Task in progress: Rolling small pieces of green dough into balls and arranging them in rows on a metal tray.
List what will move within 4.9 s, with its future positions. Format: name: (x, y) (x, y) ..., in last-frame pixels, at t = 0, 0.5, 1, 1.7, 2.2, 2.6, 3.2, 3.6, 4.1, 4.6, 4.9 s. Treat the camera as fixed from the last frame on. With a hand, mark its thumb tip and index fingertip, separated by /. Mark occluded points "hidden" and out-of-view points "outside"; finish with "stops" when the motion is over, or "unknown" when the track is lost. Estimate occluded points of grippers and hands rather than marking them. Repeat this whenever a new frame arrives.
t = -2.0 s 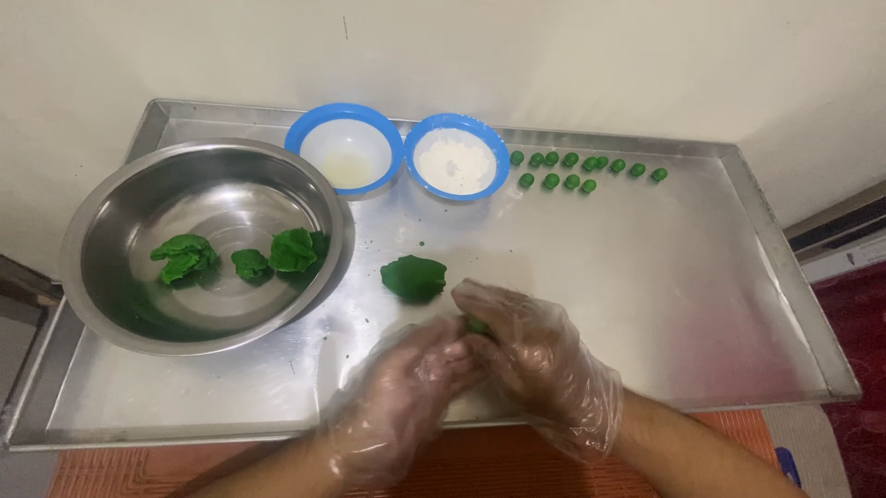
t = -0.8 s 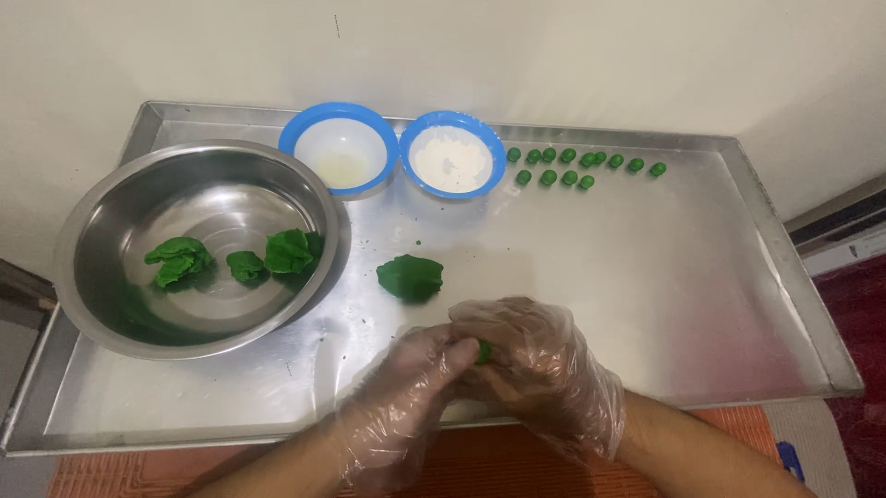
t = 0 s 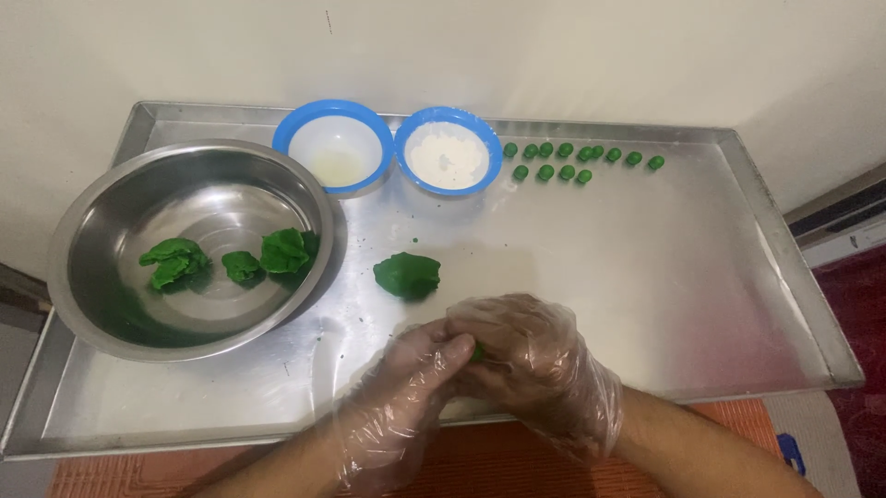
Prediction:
left hand: (475, 343)/(502, 334) (477, 346)/(487, 317) (486, 355)/(498, 337) (474, 338)/(506, 359) (475, 341)/(508, 343) (474, 338)/(515, 344) (479, 351)/(504, 337) (482, 355)/(506, 338) (484, 355)/(508, 346) (482, 344)/(506, 341) (468, 334)/(511, 332)
right hand: (433, 357)/(448, 330) (444, 350)/(443, 316) (454, 353)/(444, 322) (458, 343)/(458, 319) (454, 355)/(451, 327) (452, 354)/(453, 327) (449, 360)/(445, 330) (456, 356)/(451, 332) (458, 364)/(452, 328) (448, 362)/(450, 322) (447, 351)/(449, 323)

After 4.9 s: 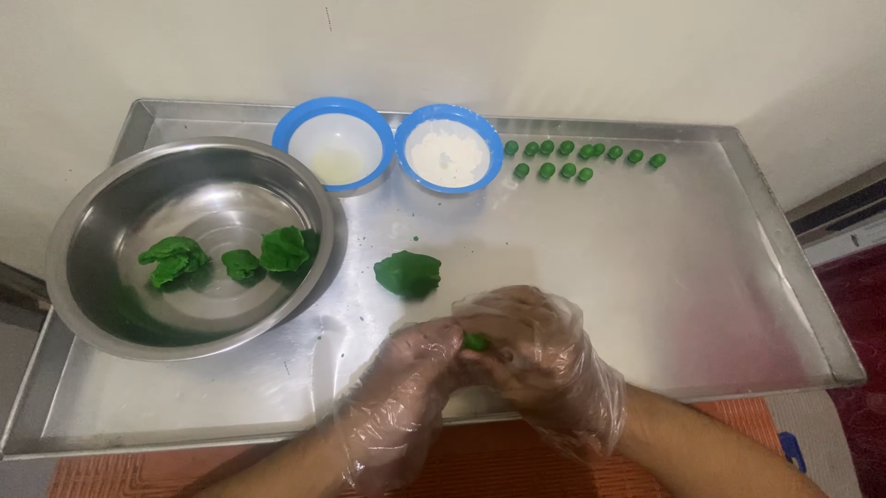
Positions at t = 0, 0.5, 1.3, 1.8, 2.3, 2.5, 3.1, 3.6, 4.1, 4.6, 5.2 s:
small green dough ball: (475, 342) (477, 345) (480, 350) (487, 359) (467, 335) (467, 339) (467, 341) (467, 339) (467, 340) (469, 339) (457, 334)
small green dough ball: (584, 174) (584, 174) (584, 174) (584, 174) (584, 174) (584, 174) (587, 171) (629, 132) (594, 171) stops
left hand: (470, 333)/(513, 331) (475, 345)/(489, 316) (469, 336)/(517, 336) (484, 359)/(496, 342) (463, 335)/(474, 326) (459, 327)/(477, 322) (458, 327)/(476, 327) (462, 326)/(473, 327) (462, 327)/(472, 328) (464, 329)/(478, 327) (459, 323)/(469, 321)
right hand: (449, 350)/(451, 321) (452, 346)/(449, 321) (455, 374)/(451, 333) (460, 370)/(458, 332) (546, 323)/(524, 252) (621, 183)/(591, 170) (583, 178)/(581, 162) (629, 141)/(623, 129) (603, 163)/(589, 160) (601, 184)/(601, 165) (597, 173)/(583, 161)

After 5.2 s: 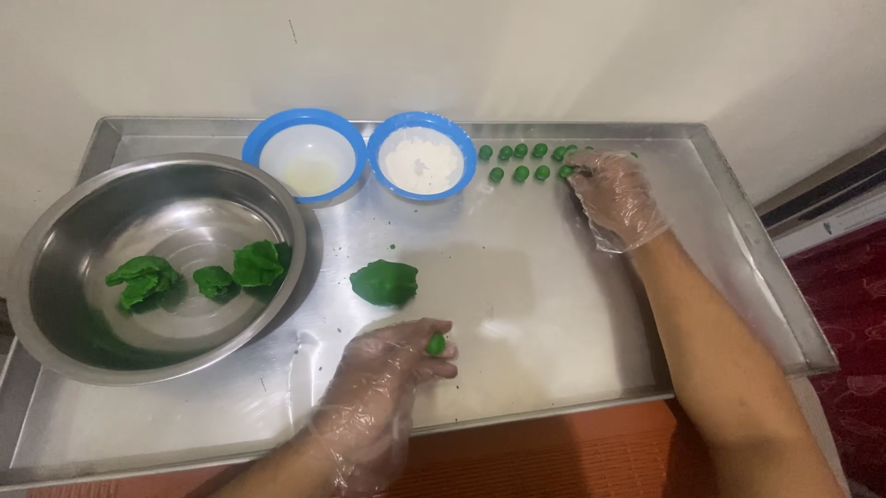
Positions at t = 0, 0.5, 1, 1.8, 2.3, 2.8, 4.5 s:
left hand: (437, 332)/(448, 329) (441, 330)/(438, 330) (397, 336)/(414, 281) (347, 296)/(370, 280) (285, 271)/(362, 263) (229, 257)/(350, 224) (247, 260)/(345, 236)
right hand: (573, 175)/(559, 164) (639, 202)/(619, 189) (328, 365)/(316, 287) (266, 414)/(236, 309) (293, 462)/(176, 398) (290, 401)/(223, 315) (405, 306)/(356, 221)

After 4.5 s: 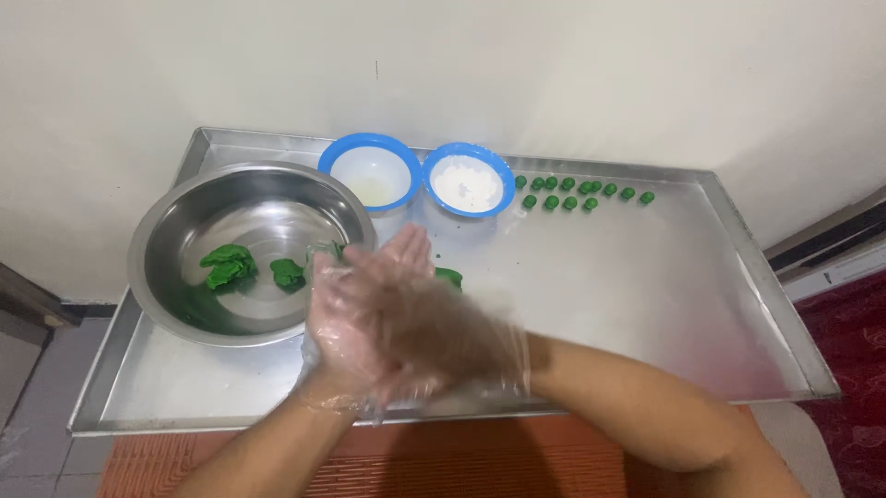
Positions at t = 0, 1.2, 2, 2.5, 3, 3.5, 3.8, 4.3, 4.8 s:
left hand: (329, 253)/(408, 240) (357, 258)/(413, 264) (394, 299)/(401, 287) (333, 258)/(410, 233) (359, 258)/(418, 263) (415, 253)/(424, 259) (382, 283)/(453, 260) (332, 277)/(413, 226) (421, 207)/(463, 182)
right hand: (450, 306)/(416, 230) (342, 267)/(270, 244) (341, 356)/(307, 282) (376, 432)/(291, 322) (375, 289)/(347, 246) (388, 434)/(303, 336) (368, 306)/(339, 263) (423, 266)/(422, 237) (492, 231)/(462, 169)

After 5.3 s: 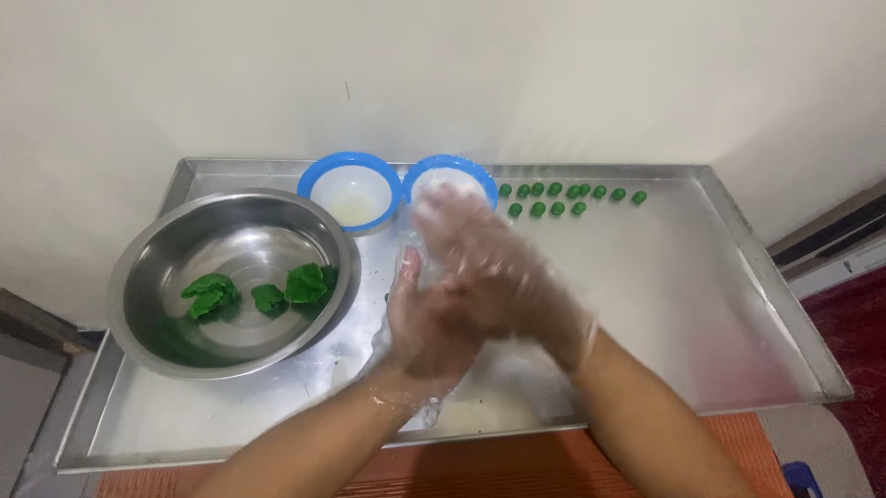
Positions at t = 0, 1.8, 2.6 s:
left hand: (408, 256)/(481, 243) (383, 225)/(458, 229) (453, 248)/(479, 232)
right hand: (428, 290)/(412, 219) (415, 300)/(397, 239) (414, 287)/(390, 231)

